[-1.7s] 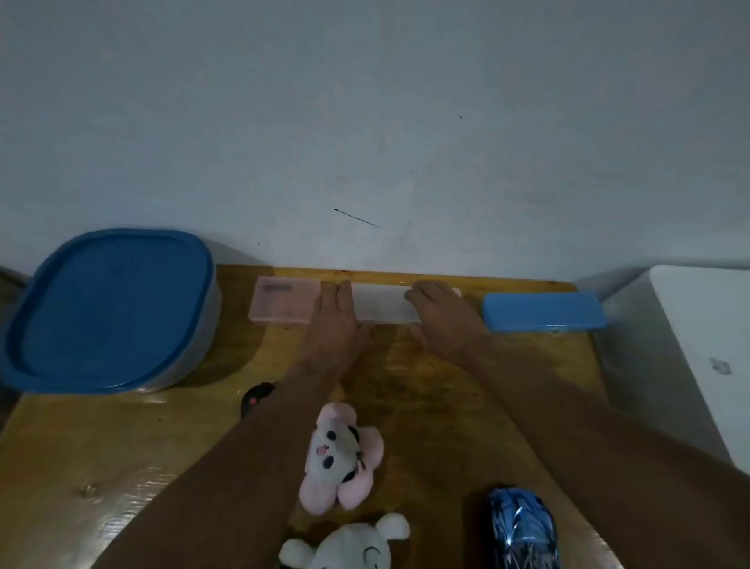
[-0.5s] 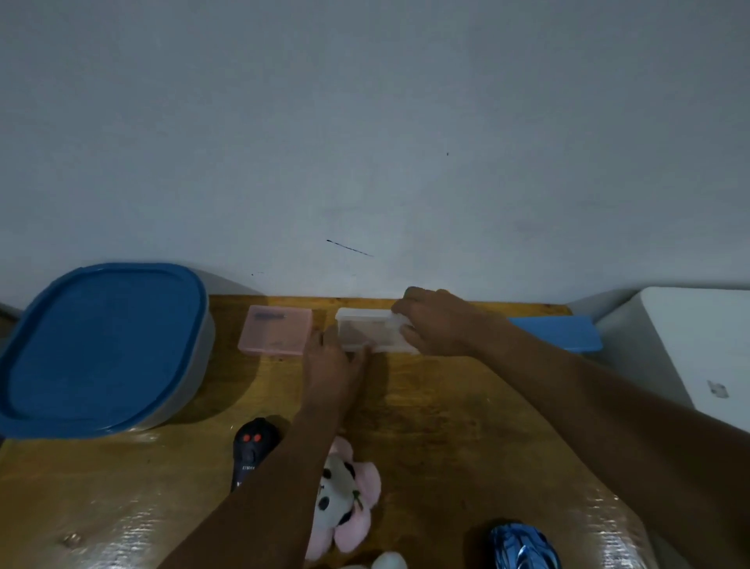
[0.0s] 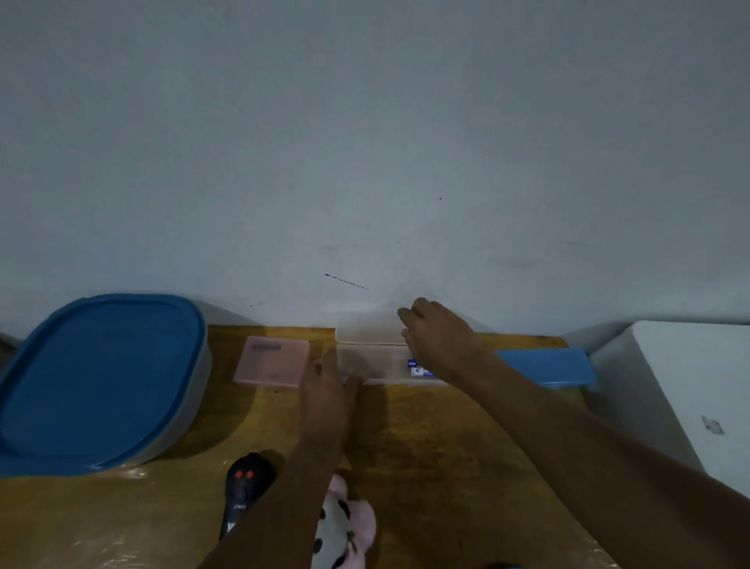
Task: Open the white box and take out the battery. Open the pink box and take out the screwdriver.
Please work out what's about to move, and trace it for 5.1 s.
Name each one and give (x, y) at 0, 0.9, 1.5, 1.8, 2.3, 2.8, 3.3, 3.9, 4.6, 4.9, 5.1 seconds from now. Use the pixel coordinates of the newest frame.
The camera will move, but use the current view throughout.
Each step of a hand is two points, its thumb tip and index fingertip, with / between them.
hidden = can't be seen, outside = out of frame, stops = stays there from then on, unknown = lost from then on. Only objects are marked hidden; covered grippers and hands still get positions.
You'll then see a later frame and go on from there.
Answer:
bunch of blue batteries: (418, 368) hidden hidden (416, 355) (412, 373) (407, 392) (403, 410) stops
left hand: (360, 369)/(341, 351) (365, 366)/(339, 350) (363, 365)/(339, 350) (364, 366)/(343, 353) (362, 365)/(338, 351) (364, 365)/(340, 353) (363, 365)/(343, 352) (359, 358)/(342, 353) (353, 361)/(338, 359) (359, 359)/(348, 356) (295, 377)/(301, 374)
right hand: (409, 331)/(408, 320) (393, 367)/(406, 362) (396, 353)/(404, 366) (394, 339)/(410, 357) (374, 419)/(382, 408) (375, 422)/(378, 407) (448, 321)/(458, 310) (448, 378)/(439, 360) (449, 391)/(438, 375) (446, 390)/(435, 363) (436, 381)/(430, 359)

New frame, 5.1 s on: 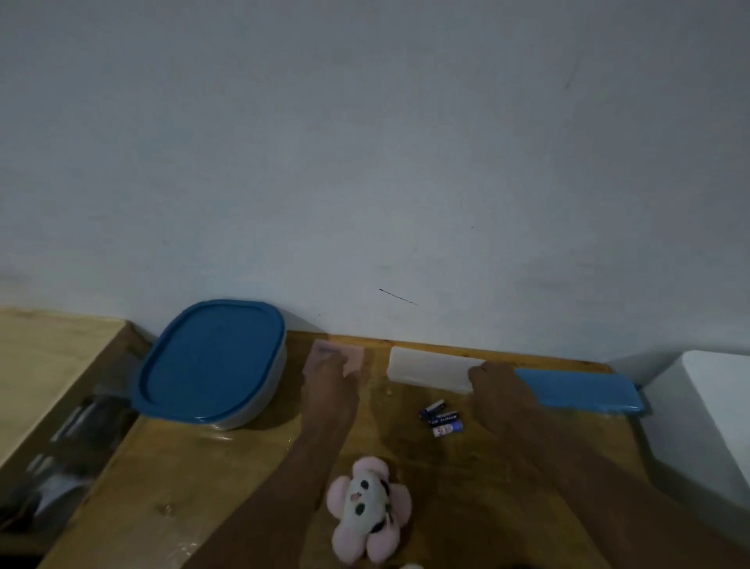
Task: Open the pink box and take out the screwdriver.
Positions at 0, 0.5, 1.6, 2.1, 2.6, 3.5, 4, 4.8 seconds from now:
small pink box: (335, 355) (328, 358) (340, 355) (336, 365) (344, 360) (351, 350) (348, 346) (343, 353)
small black screwdriver: hidden hidden hidden (322, 354) (322, 354) (322, 354) (320, 358) (360, 354)
left hand: (350, 368)/(355, 367) (313, 376)/(313, 376) (316, 372)/(326, 377) (312, 378)/(316, 390) (312, 377)/(319, 389) (313, 387)/(321, 391) (315, 377)/(324, 383) (327, 377)/(327, 366)
right hand: (472, 388)/(468, 369) (337, 373)/(334, 362) (355, 394)/(348, 378) (351, 353)/(348, 343) (358, 338)/(352, 311) (336, 366)/(342, 356) (322, 377)/(333, 358) (353, 370)/(357, 352)

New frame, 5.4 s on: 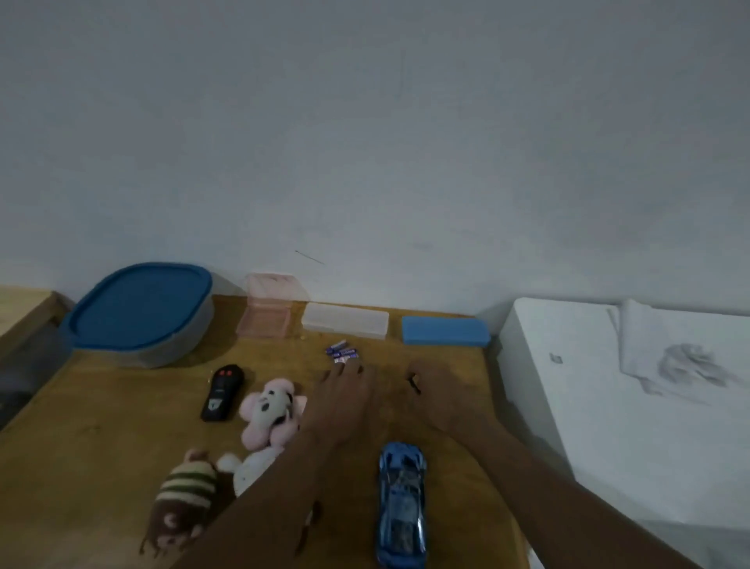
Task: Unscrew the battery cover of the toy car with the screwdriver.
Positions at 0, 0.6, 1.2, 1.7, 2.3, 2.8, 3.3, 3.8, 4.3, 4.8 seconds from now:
small black screwdriver: (414, 382) (490, 491) (502, 485) (463, 460) (435, 430) (444, 372) (440, 371) (433, 372) (427, 374) (422, 383)
blue toy car: (402, 504) (412, 482) (406, 483) (361, 491) (367, 470) (404, 438) (405, 428) (403, 428) (399, 431) (400, 437)
left hand: (371, 385)/(369, 363) (442, 509)/(414, 452) (431, 511)/(389, 439) (372, 483)/(366, 452) (367, 454)/(374, 433) (406, 448)/(386, 367) (407, 444)/(387, 357) (405, 443)/(389, 355) (401, 445)/(386, 357) (401, 449)/(386, 363)
right hand: (402, 379)/(407, 387) (472, 481)/(468, 476) (488, 480)/(479, 464) (457, 452)/(450, 439) (439, 410)/(446, 392) (443, 368)/(449, 340) (445, 356)/(454, 348) (440, 355)/(447, 346) (436, 356)/(442, 347) (417, 366)/(430, 360)

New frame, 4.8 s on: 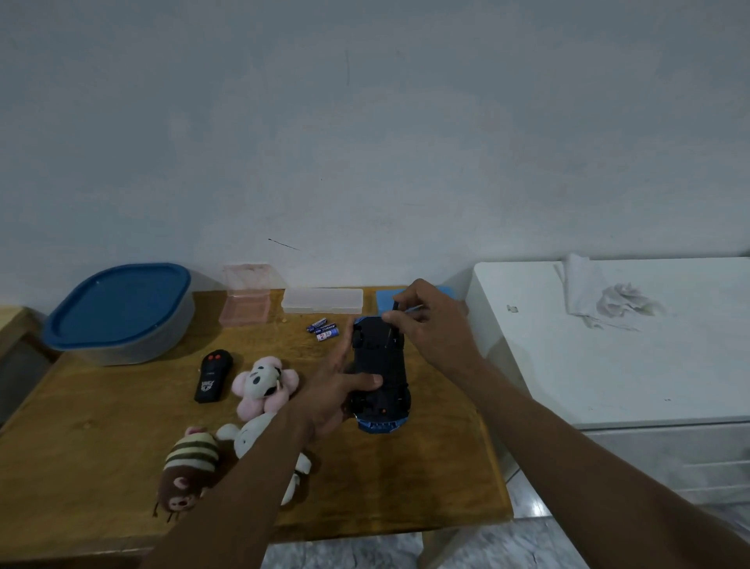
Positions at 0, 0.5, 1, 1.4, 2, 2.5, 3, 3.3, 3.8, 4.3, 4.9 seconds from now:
small black screwdriver: (393, 319) (395, 324) (396, 324) (397, 325) (397, 326) (398, 328) (419, 345) (453, 408) (467, 465) stops
blue toy car: (380, 373) (385, 380) (388, 380) (387, 381) (388, 382) (389, 386) (393, 406) (398, 444) (406, 464) (410, 458) (395, 422)
left hand: (382, 385)/(362, 317) (386, 392)/(368, 324) (389, 393)/(371, 325) (388, 394)/(369, 327) (389, 393)/(370, 327) (391, 397)/(371, 329) (396, 419)/(376, 351) (404, 456)/(379, 389) (413, 479)/(388, 407) (408, 475)/(393, 402) (389, 438)/(382, 371)
right hand: (388, 311)/(398, 306) (390, 317)/(391, 304) (395, 315)/(391, 295) (395, 316)/(392, 300) (395, 318)/(387, 299) (393, 319)/(390, 304) (421, 336)/(415, 318) (449, 396)/(450, 380) (461, 452)/(462, 445) (455, 450)/(463, 446) (424, 379)/(427, 370)

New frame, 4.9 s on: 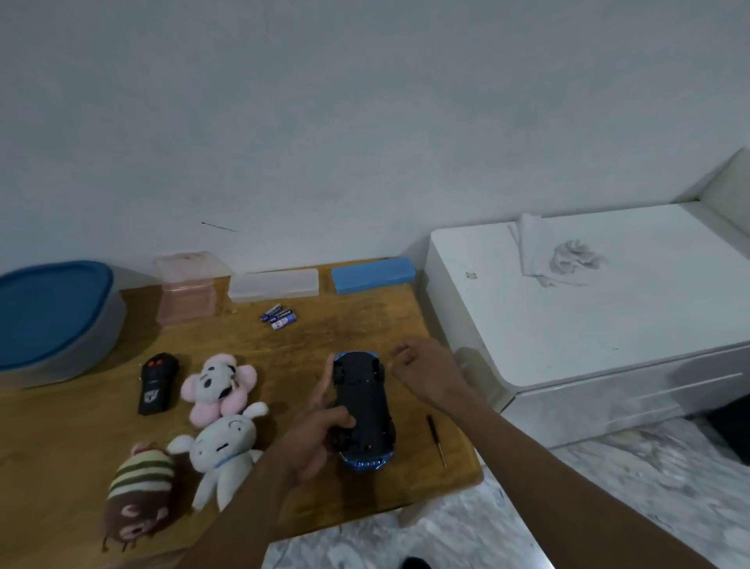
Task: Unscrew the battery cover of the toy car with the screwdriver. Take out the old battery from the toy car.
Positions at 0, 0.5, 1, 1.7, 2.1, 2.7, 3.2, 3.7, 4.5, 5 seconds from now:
blue toy car: (362, 409) (354, 392) (358, 399) (364, 410) (348, 420) (348, 432) (346, 437) (343, 419) (343, 388) (343, 394)
black battery cover: (362, 402) (362, 402) (359, 399) (367, 412) (391, 404) (420, 460) (417, 456) stops
blue and white battery: hidden hidden hidden hidden (351, 423) (351, 423) (351, 423) (351, 423) (351, 423) (330, 389)
left hand: (357, 428)/(344, 358) (359, 427)/(332, 338) (362, 434)/(336, 343) (368, 449)/(344, 354) (353, 457)/(324, 368) (353, 472)/(320, 381) (354, 479)/(317, 384) (349, 457)/(315, 368) (355, 423)/(310, 339) (352, 431)/(309, 345)
right hand: (388, 362)/(390, 351) (349, 373)/(340, 352) (354, 379)/(348, 364) (381, 383)/(357, 377) (404, 373)/(381, 368) (426, 432)/(407, 426) (425, 432)/(405, 421) (405, 373)/(395, 376) (363, 361)/(362, 373) (342, 368)/(352, 365)

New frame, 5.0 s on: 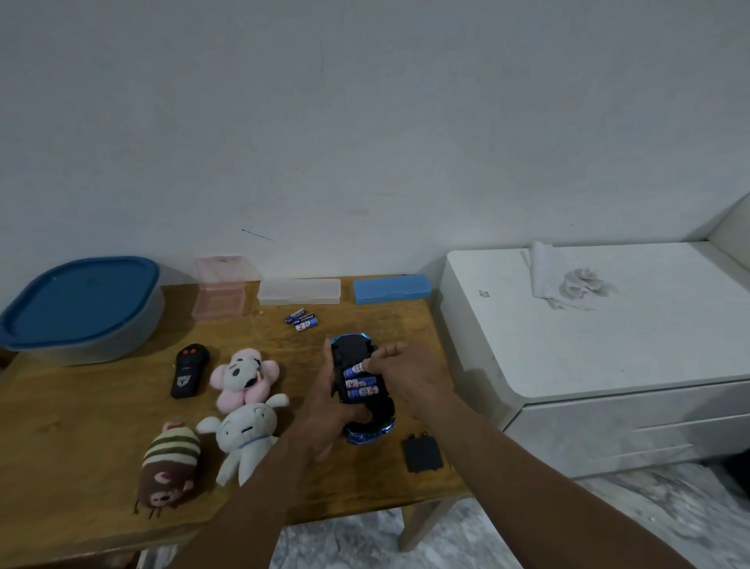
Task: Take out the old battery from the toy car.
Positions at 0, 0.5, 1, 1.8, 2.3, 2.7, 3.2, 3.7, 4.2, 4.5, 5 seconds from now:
blue toy car: (362, 387) (366, 386) (368, 402) (360, 398) (361, 388) (356, 383) (360, 383) (367, 383) (366, 382) (363, 385) (366, 394)
blue and white battery: (357, 370) (417, 362) hidden hidden hidden hidden hidden hidden hidden hidden (437, 377)
blue and white battery: (361, 382) (361, 382) (366, 394) (401, 366) hidden hidden hidden hidden hidden hidden (423, 371)
blue and white battery: (363, 392) (363, 392) (363, 392) (363, 392) (363, 392) (363, 392) (363, 392) (363, 392) (383, 387) (380, 386) (430, 359)
left hand: (368, 421)/(334, 341) (368, 420)/(344, 337) (367, 434)/(360, 347) (358, 433)/(346, 348) (365, 421)/(335, 341) (362, 415)/(327, 338) (367, 415)/(335, 335) (371, 417)/(336, 336) (371, 418)/(339, 333) (368, 419)/(336, 336) (366, 429)/(342, 346)
right hand: (364, 361)/(372, 360) (401, 341)/(390, 341) (368, 390)/(352, 381) (401, 358)/(396, 355) (390, 362)/(388, 384) (388, 369)/(382, 386) (375, 377)/(376, 387) (389, 375)/(392, 384) (387, 381)/(386, 388) (376, 381)/(383, 383) (404, 344)/(406, 353)

